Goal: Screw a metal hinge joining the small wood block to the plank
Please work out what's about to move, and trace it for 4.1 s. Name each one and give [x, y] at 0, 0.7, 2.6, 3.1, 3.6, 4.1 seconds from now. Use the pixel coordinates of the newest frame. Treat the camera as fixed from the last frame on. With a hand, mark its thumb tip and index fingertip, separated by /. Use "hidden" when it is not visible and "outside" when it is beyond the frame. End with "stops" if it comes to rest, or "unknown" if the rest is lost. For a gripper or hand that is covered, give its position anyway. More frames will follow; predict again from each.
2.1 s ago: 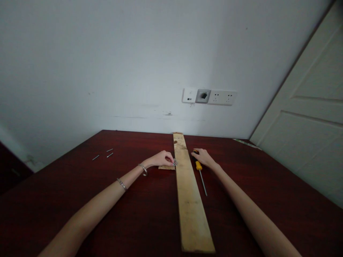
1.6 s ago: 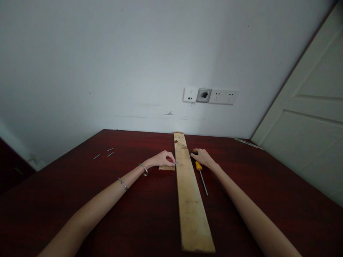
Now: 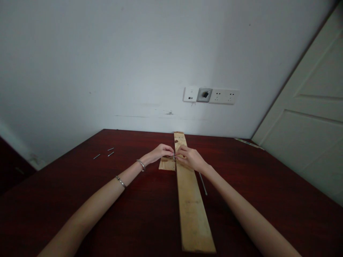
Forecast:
small wood block: [167, 164] [167, 164] [167, 164] [167, 164] [169, 165] [98, 167]
metal hinge: [175, 159] hidden [100, 170] stops
metal screw: [174, 156] [139, 133] [91, 158] stops
left hand: [173, 156]/[174, 155] [139, 133]/[140, 135] [104, 150]/[105, 151] [162, 164]/[164, 151] [168, 172]/[173, 161] [94, 175]/[111, 152]
right hand: [176, 157]/[175, 157] [156, 163]/[158, 165] [110, 170]/[109, 170] [179, 157]/[181, 152] [175, 179]/[185, 165] [174, 171]/[183, 155]

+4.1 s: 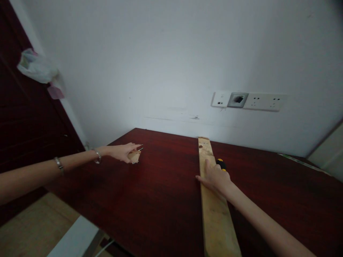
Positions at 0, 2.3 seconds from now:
long wooden plank: [213, 189] [184, 144]
small wood block: [134, 156] [119, 168]
left hand: [130, 162]/[143, 146] [161, 146]/[170, 132]
right hand: [198, 175]/[208, 160] [230, 164]/[228, 162]

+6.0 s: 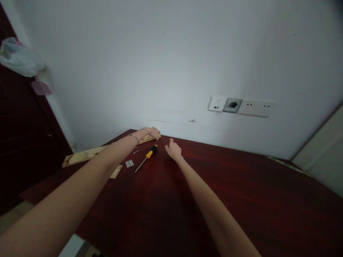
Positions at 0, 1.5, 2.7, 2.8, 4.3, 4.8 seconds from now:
long wooden plank: [105, 149] [113, 147] [113, 147] [113, 147] [118, 147] [119, 147]
left hand: [157, 140]/[159, 135] [181, 153]/[178, 147] [180, 153]/[177, 148] [180, 153]/[177, 148] [89, 159]/[98, 151] [85, 161]/[94, 156]
right hand: [167, 146]/[170, 141] [215, 163]/[215, 161] [215, 163]/[214, 161] [215, 163]/[214, 161] [145, 138]/[145, 136] [145, 143]/[140, 139]

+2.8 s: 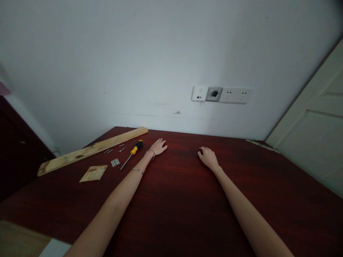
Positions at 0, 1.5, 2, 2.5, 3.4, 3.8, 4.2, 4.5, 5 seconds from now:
long wooden plank: [96, 148] [102, 147] [103, 147] [105, 140] [164, 150] [188, 174] [199, 183] [204, 182] [201, 177]
left hand: [167, 146]/[165, 141] [69, 165]/[80, 155] [65, 167]/[76, 161] [64, 160]/[74, 150] [118, 135]/[129, 128] [164, 137]/[173, 136] [190, 140]/[194, 144] [197, 142]/[200, 146] [195, 141]/[199, 144]
right hand: [200, 151]/[200, 150] [131, 136]/[131, 133] [132, 140]/[126, 137] [135, 138]/[128, 131] [172, 163]/[174, 146] [195, 208]/[201, 181] [195, 212]/[200, 193] [195, 204]/[202, 197] [197, 196]/[206, 191]

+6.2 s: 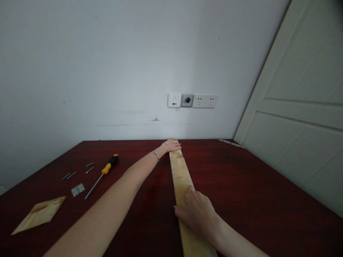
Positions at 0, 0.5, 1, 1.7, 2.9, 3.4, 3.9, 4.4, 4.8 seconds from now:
small wood block: [40, 214] [40, 214] [40, 214] [37, 219] [107, 174] [153, 167] [159, 172] [158, 175] [160, 176]
left hand: [175, 147]/[180, 149] [175, 146]/[180, 147] [133, 146]/[139, 147] [22, 236]/[52, 197] [101, 184]/[109, 168] [148, 176]/[152, 164] [155, 181]/[157, 168] [154, 184]/[155, 172] [155, 186]/[158, 172]
right hand: [178, 206]/[188, 198] [176, 203]/[187, 198] [149, 183]/[153, 176] [43, 241]/[55, 192] [119, 182]/[117, 160] [161, 180]/[163, 153] [179, 187]/[179, 158] stops

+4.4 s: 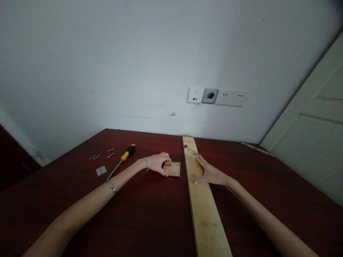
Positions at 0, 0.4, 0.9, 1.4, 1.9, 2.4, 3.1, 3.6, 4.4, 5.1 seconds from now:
metal hinge: [101, 171] [101, 171] [101, 171] [101, 171] [101, 171] [101, 171] [101, 171] [102, 172] [102, 170] [126, 152]
left hand: [167, 178]/[169, 166] [169, 179]/[172, 167] [172, 179]/[175, 167] [173, 179]/[176, 167] [172, 180]/[174, 167] [172, 178]/[176, 161] [107, 164]/[106, 161] [104, 175]/[101, 170] [103, 173]/[101, 172] [125, 155]/[126, 149]
right hand: [194, 184]/[195, 156] [192, 183]/[194, 156] [192, 184]/[194, 157] [193, 183]/[193, 156] [192, 184]/[194, 157] [193, 182]/[193, 156] [154, 169]/[153, 157] [156, 170]/[154, 161] [169, 170]/[167, 162] [184, 170]/[180, 159]

